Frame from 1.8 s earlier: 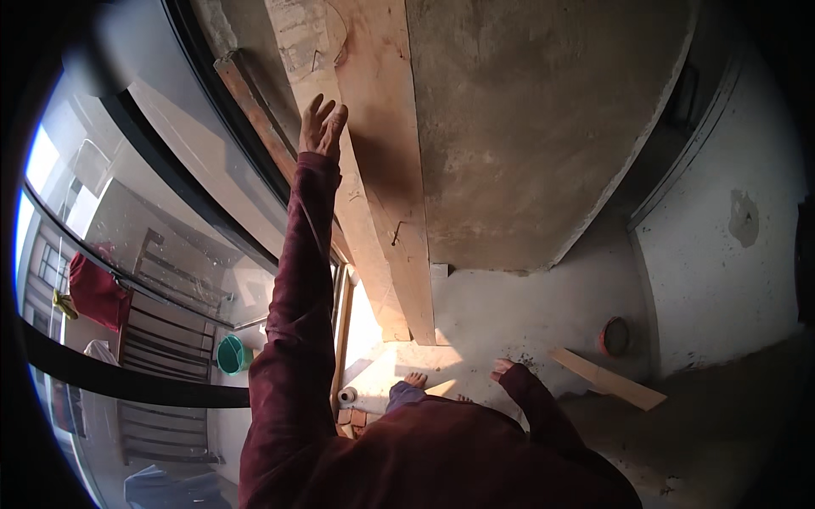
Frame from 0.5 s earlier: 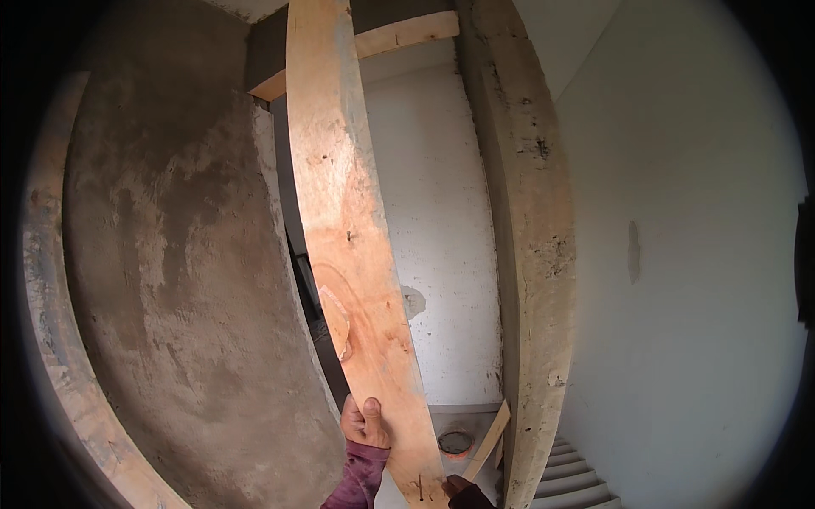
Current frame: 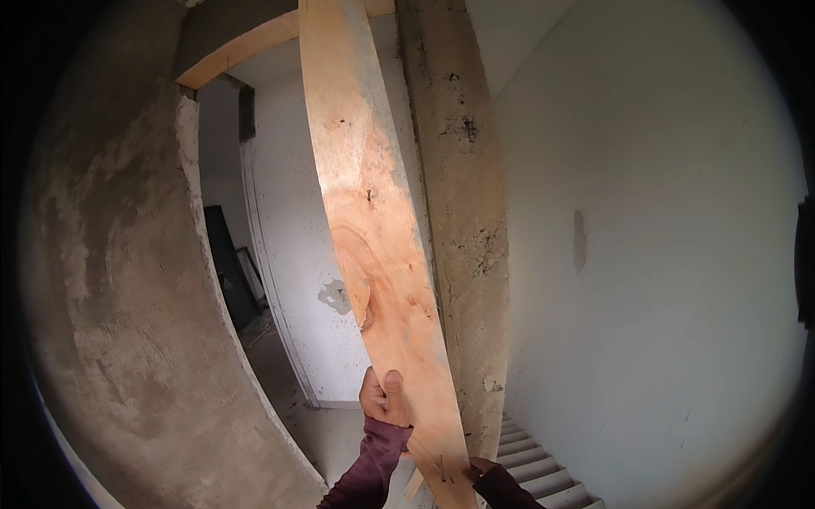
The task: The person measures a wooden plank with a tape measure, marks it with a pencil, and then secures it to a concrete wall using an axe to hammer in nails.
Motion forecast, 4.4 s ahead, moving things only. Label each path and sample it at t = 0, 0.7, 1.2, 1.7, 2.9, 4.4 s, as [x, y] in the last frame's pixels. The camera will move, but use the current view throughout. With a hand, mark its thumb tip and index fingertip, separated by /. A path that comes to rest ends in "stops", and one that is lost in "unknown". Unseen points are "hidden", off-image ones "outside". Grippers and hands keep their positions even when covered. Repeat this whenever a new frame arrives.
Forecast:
long plywood plank with nails: [391, 293] [453, 248] [453, 246] [454, 247] [453, 252] [453, 390]
left hand: [392, 374]/[397, 372] [448, 324]/[444, 334] [448, 318]/[440, 330] [451, 320]/[442, 334] [451, 316]/[437, 327] [440, 340]/[412, 303]
right hand: [462, 473]/[465, 466] [489, 440]/[491, 441] [483, 435]/[485, 437] [488, 433]/[487, 439] [480, 437]/[479, 441] [475, 436]/[475, 438]

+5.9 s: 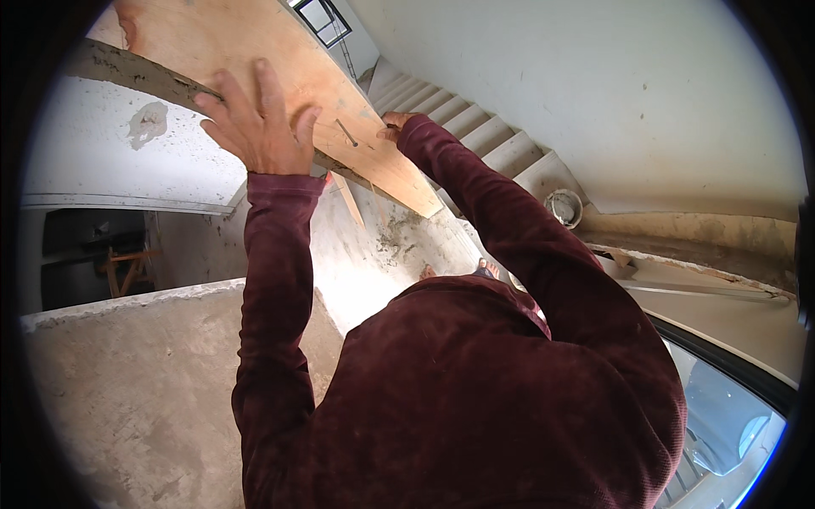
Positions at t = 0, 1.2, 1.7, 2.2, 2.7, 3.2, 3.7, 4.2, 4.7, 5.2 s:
long plywood plank with nails: [216, 38] [229, 38] [309, 90] [278, 78] [239, 85] [197, 32] outside outside outside outside
yellow tape measure: hidden [579, 341] [579, 341] [579, 341] [568, 349] [567, 331] [573, 18] outside outside outside
left hand: [320, 105]/[270, 57] [342, 105]/[290, 57] [339, 93]/[297, 46] [297, 89]/[258, 44] [269, 85]/[225, 31] [316, 109]/[283, 59] [351, 97]/[332, 53] [352, 103]/[333, 60] [355, 112]/[328, 66] [351, 115]/[322, 70]
right hand: [374, 137]/[380, 126] [471, 276]/[475, 270] [463, 302]/[479, 295] [537, 377]/[535, 378] [553, 363]/[558, 367] [560, 333]/[567, 330] [528, 16]/[522, 6] outside outside outside

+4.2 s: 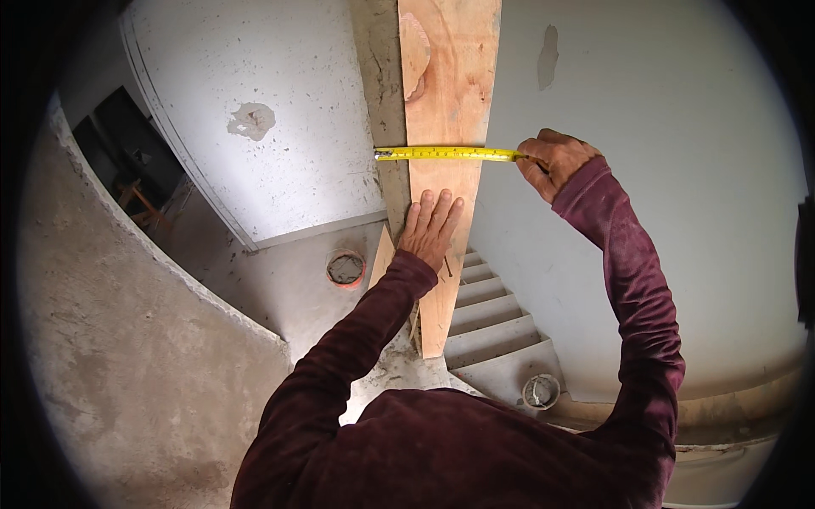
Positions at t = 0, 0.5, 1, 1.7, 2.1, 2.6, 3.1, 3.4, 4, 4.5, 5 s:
long plywood plank with nails: [448, 83] [427, 87] [414, 91] [422, 90] [420, 91] [424, 92] [431, 95] [440, 98] [416, 97] [404, 101] [440, 98]
yellow tape measure: [535, 159] [519, 154] [515, 153] [500, 137] [503, 139] [504, 140] [507, 143] [524, 159] [527, 150] [534, 150] [524, 148]
right hand: [526, 161]/[525, 157] [518, 152]/[519, 147] [512, 152]/[512, 145] [481, 142]/[473, 138] [481, 141]/[473, 137] [481, 140]/[476, 132] [490, 149]/[484, 142] [515, 161]/[516, 159] [513, 150]/[513, 146] [513, 148]/[513, 144] [518, 150]/[518, 149]

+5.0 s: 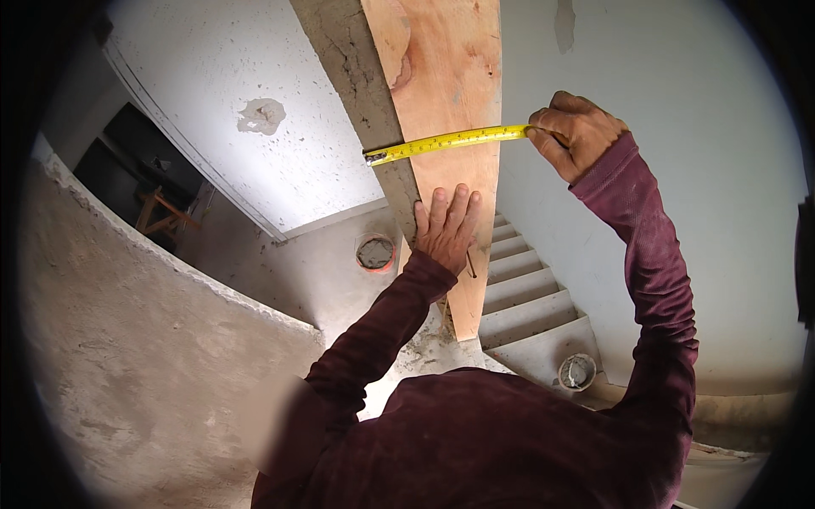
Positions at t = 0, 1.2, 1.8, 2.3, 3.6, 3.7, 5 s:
long plywood plank with nails: [446, 74] [421, 79] [428, 137] [404, 142] [435, 104] [428, 90] [416, 88]
yellow tape measure: [545, 131] [543, 133] [564, 421] [476, 498] [572, 484] [572, 484] hidden
left hand: [470, 238]/[474, 199] [463, 240]/[463, 198] [470, 230]/[466, 179] [437, 193]/[431, 144] [473, 237]/[456, 180] [477, 239]/[461, 186] [471, 239]/[469, 215]
right hand: [539, 130]/[539, 128] [534, 131]/[533, 124] [567, 414]/[563, 414] [479, 492]/[479, 493] [528, 379]/[528, 375] [528, 354]/[527, 350] [503, 173]/[506, 179]

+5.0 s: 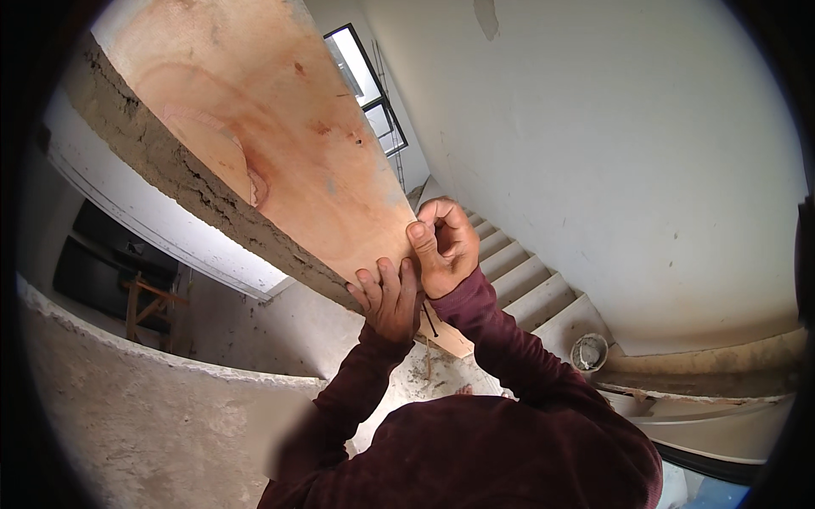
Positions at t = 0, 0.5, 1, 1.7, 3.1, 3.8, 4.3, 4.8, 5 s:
long plywood plank with nails: [299, 153] [299, 155] [332, 165] [324, 133] [364, 99] [366, 74] [345, 75] [410, 281] [412, 282]
left hand: [414, 287]/[403, 264] [411, 288]/[404, 263] [421, 288]/[409, 259] [418, 282]/[397, 247] [366, 244]/[268, 202] [305, 148]/[279, 148] [274, 126]/[247, 120] [351, 223]/[335, 198] [355, 238]/[362, 209]
right hand: [411, 223]/[420, 225] [412, 216]/[420, 226] [451, 242]/[452, 248] [417, 295]/[421, 310] [442, 283]/[438, 287] [435, 295]/[433, 292] [429, 291]/[425, 297] [419, 289]/[418, 302] [417, 287]/[416, 301]

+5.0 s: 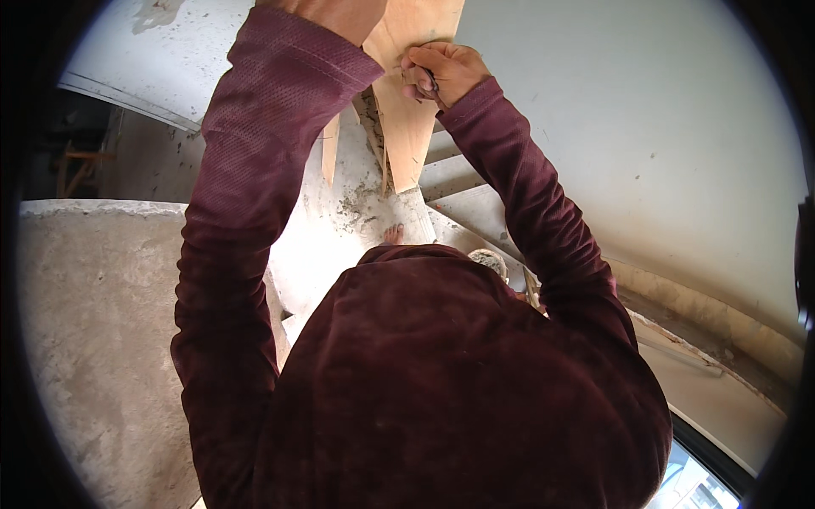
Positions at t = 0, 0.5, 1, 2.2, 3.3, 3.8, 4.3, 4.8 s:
long plywood plank with nails: [420, 19] outside hidden hidden hidden hidden hidden hidden
left hand: outside [397, 13]/outside [398, 19]/outside [410, 24]/outside unknown

